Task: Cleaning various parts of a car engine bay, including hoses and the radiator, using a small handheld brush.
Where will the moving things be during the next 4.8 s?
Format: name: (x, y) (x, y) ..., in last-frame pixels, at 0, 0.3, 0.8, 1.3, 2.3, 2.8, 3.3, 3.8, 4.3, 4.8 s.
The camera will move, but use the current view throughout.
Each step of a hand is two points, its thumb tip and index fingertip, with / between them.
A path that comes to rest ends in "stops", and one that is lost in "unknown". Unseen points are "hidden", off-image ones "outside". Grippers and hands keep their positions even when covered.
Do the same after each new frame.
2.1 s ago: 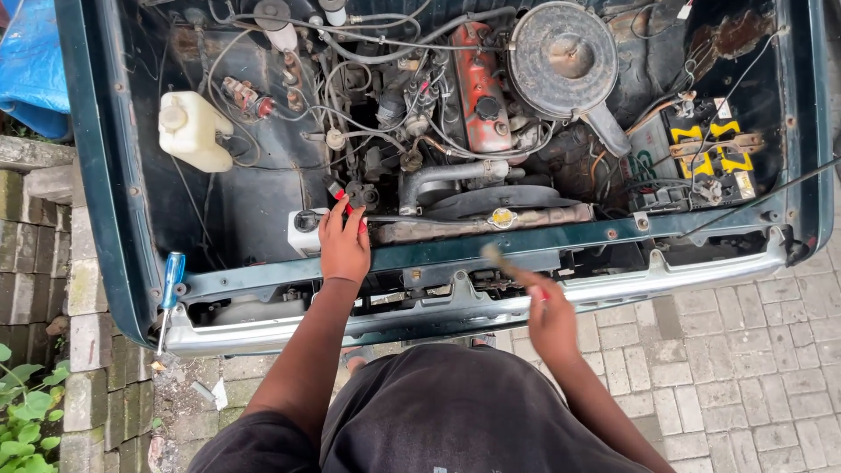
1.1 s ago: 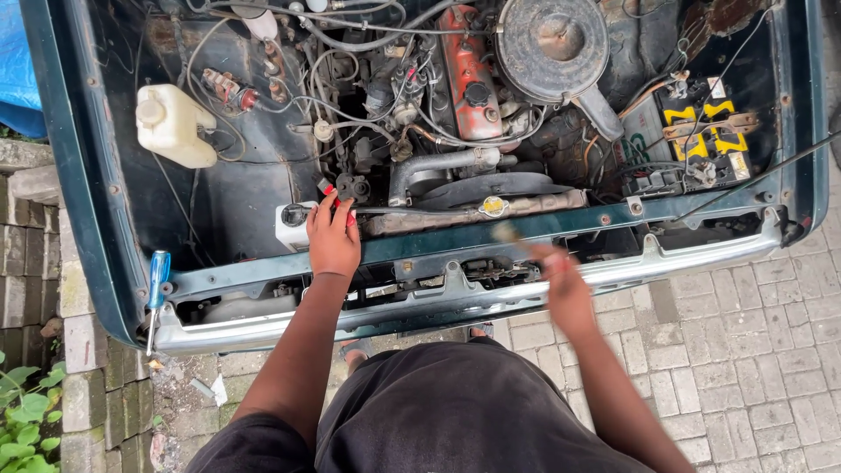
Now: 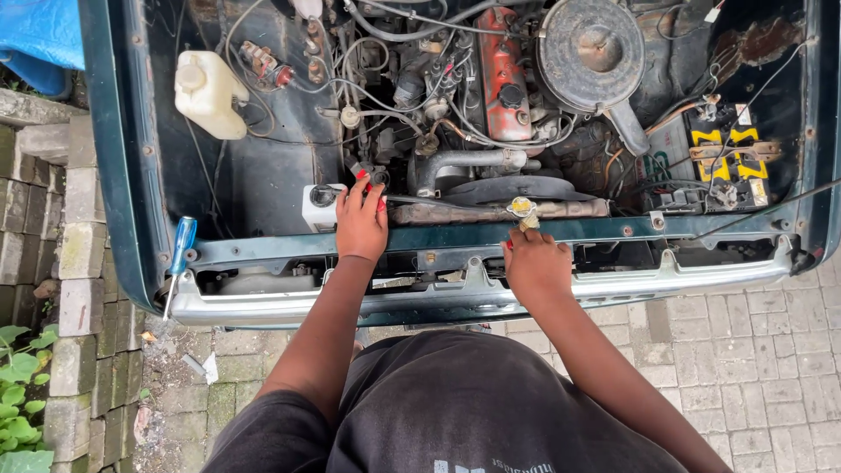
paintbrush with red-tipped wooden handle: (530, 230) (457, 230) (536, 222) (591, 233) (587, 226) (585, 232) (596, 217) (574, 215) (543, 268) (458, 274)
right hand: (504, 247)/(512, 236) (463, 241)/(460, 230) (557, 211)/(549, 220) (512, 222)/(520, 194) (506, 218)/(521, 199) (506, 219)/(522, 200) (626, 183)/(604, 172) (604, 206)/(571, 208) (550, 270)/(538, 261) (470, 287)/(456, 276)

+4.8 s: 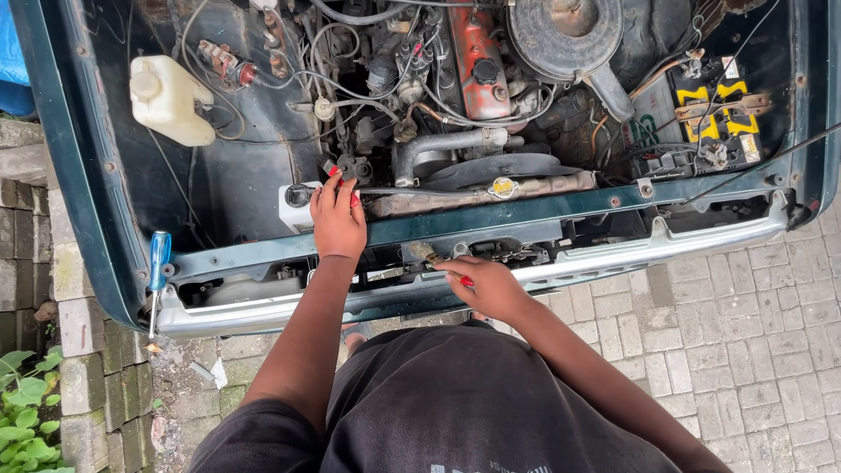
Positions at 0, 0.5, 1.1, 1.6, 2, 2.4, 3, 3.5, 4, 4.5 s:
paintbrush with red-tipped wooden handle: (440, 264) (498, 246) (479, 265) (479, 272) (474, 261) (422, 267) (386, 275) (384, 275) (391, 270) (409, 269)
small red brush with black bristles: (340, 180) (340, 180) (339, 180) (340, 180) (325, 187) (350, 283) stops
left hand: (355, 194)/(353, 182) (356, 194)/(353, 182) (357, 193)/(354, 182) (357, 192)/(354, 181) (335, 199)/(339, 185) (343, 285)/(355, 273) (356, 287)/(364, 279) stops
right hand: (454, 276)/(439, 267) (508, 252)/(491, 246) (486, 269)/(481, 268) (495, 270)/(474, 273) (486, 255)/(471, 259) (429, 270)/(420, 264) (390, 276)/(400, 280) (386, 273)/(401, 282) (392, 270)/(402, 275) (418, 275)/(415, 272)

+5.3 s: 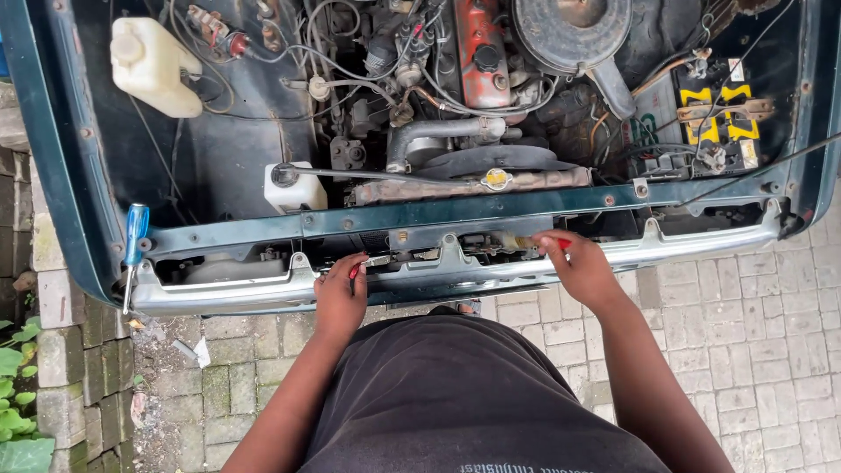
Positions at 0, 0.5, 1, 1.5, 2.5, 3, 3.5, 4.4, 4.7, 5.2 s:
paintbrush with red-tipped wooden handle: (531, 242) (528, 243) (496, 237) (491, 232) (542, 228) (549, 241) (567, 266) (584, 231) stops
small red brush with black bristles: (365, 265) (380, 257) stops
left hand: (361, 267)/(368, 260) (381, 257)/(381, 251) (381, 253)/(378, 245) stops
right hand: (547, 235)/(539, 234) (537, 246)/(526, 239) (506, 237)/(497, 237) (501, 231)/(496, 234) (542, 221)/(545, 230) (551, 234)/(549, 238) (574, 276)/(563, 267) (596, 221)/(589, 229) (589, 216)/(583, 231) (598, 218)/(588, 230)

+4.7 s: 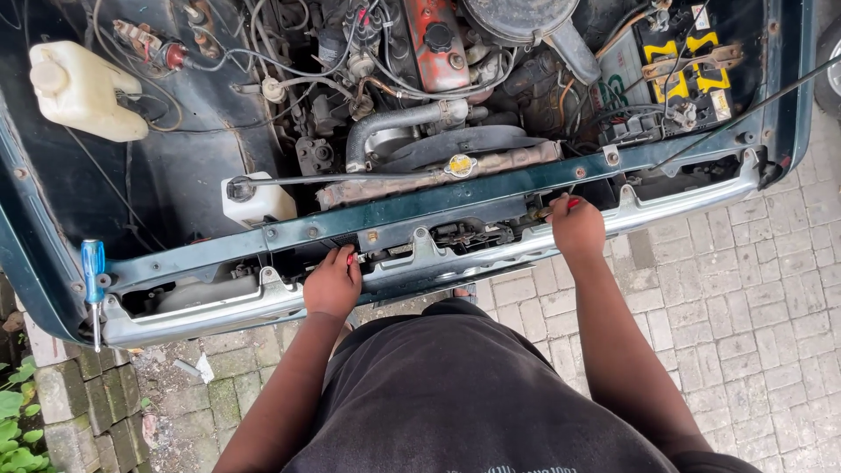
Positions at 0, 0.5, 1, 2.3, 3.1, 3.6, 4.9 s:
paintbrush with red-tipped wooden handle: (553, 210) (557, 210) (565, 208) (557, 216) (550, 216) (553, 216) (534, 222)
small red brush with black bristles: (355, 259) (353, 260) (342, 277) (468, 217) (450, 228) (446, 226) (439, 224)
left hand: (354, 257)/(351, 247) (355, 259)/(351, 248) (341, 281)/(355, 269) (468, 218)/(474, 219) (458, 227)/(461, 227) (454, 227)/(456, 221) (438, 222)/(446, 211)
right hand: (560, 197)/(557, 212) (570, 197)/(562, 210) (577, 198)/(563, 215) (565, 204)/(561, 216) (561, 204)/(553, 217) (562, 205)/(554, 220) (526, 223)/(528, 217)

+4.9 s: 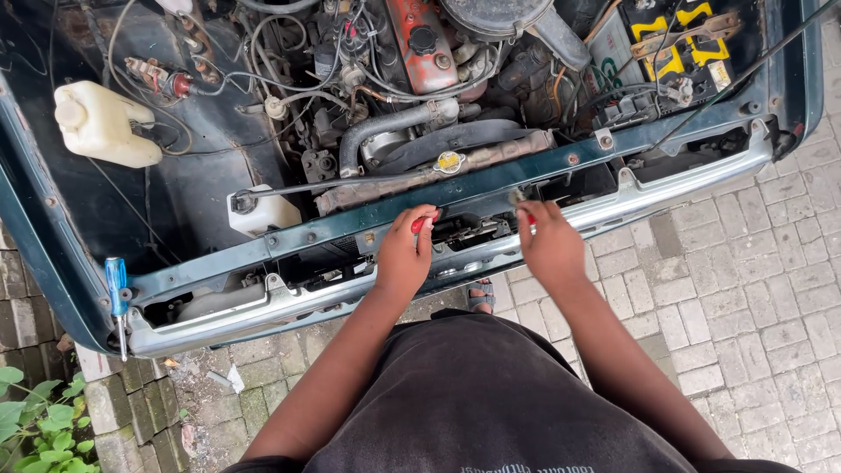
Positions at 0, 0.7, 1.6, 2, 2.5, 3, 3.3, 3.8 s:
paintbrush with red-tipped wooden handle: (524, 213) (399, 244) (570, 192) (564, 193) (585, 184) (566, 194) (573, 193) (581, 188)
small red brush with black bristles: (426, 221) (350, 247) (487, 208) (501, 201) (522, 200) (516, 202) (513, 209) (511, 213)
left hand: (425, 220)/(432, 208) (353, 249)/(358, 234) (478, 207)/(492, 199) (501, 200)/(507, 190) (520, 201)/(526, 190) (518, 202)/(521, 193) (513, 208)/(518, 199) (513, 209)/(514, 200)
right hand: (516, 214)/(519, 208) (403, 249)/(395, 241) (576, 194)/(564, 192) (570, 197)/(560, 193) (593, 188)/(582, 184) (574, 187)/(564, 191) (577, 191)/(568, 194) (589, 184)/(578, 184)

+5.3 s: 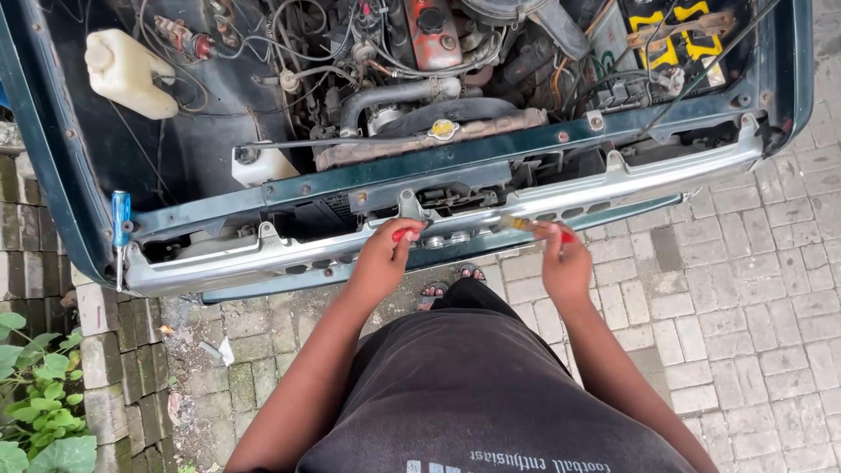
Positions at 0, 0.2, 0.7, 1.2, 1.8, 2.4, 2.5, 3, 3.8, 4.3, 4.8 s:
paintbrush with red-tipped wooden handle: (535, 229) (531, 231) (489, 252) (508, 250) (520, 266) (514, 242) (506, 251) (491, 252) (416, 265) (419, 269) (489, 263)
small red brush with black bristles: (409, 231) (404, 238) (406, 270) (409, 286) (418, 308) (411, 288) (415, 287) (360, 260) (380, 324) (359, 353) (372, 354)
left hand: (407, 232)/(421, 226) (399, 238)/(414, 231) (410, 270)/(418, 260) (407, 290)/(418, 278) (422, 308)/(429, 299) (411, 284)/(419, 276) (409, 288)/(421, 280) (354, 263)/(367, 254) (378, 325)/(387, 317) (357, 358)/(365, 346) (369, 359)/(377, 346)
right hand: (552, 229)/(539, 229) (552, 233)/(537, 226) (498, 268)/(490, 253) (517, 268)/(507, 257) (527, 273)/(516, 262) (517, 265)/(508, 245) (510, 263)/(500, 251) (494, 269)/(485, 251) (415, 280)/(413, 264) (421, 282)/(418, 269) (493, 279)/(485, 263)

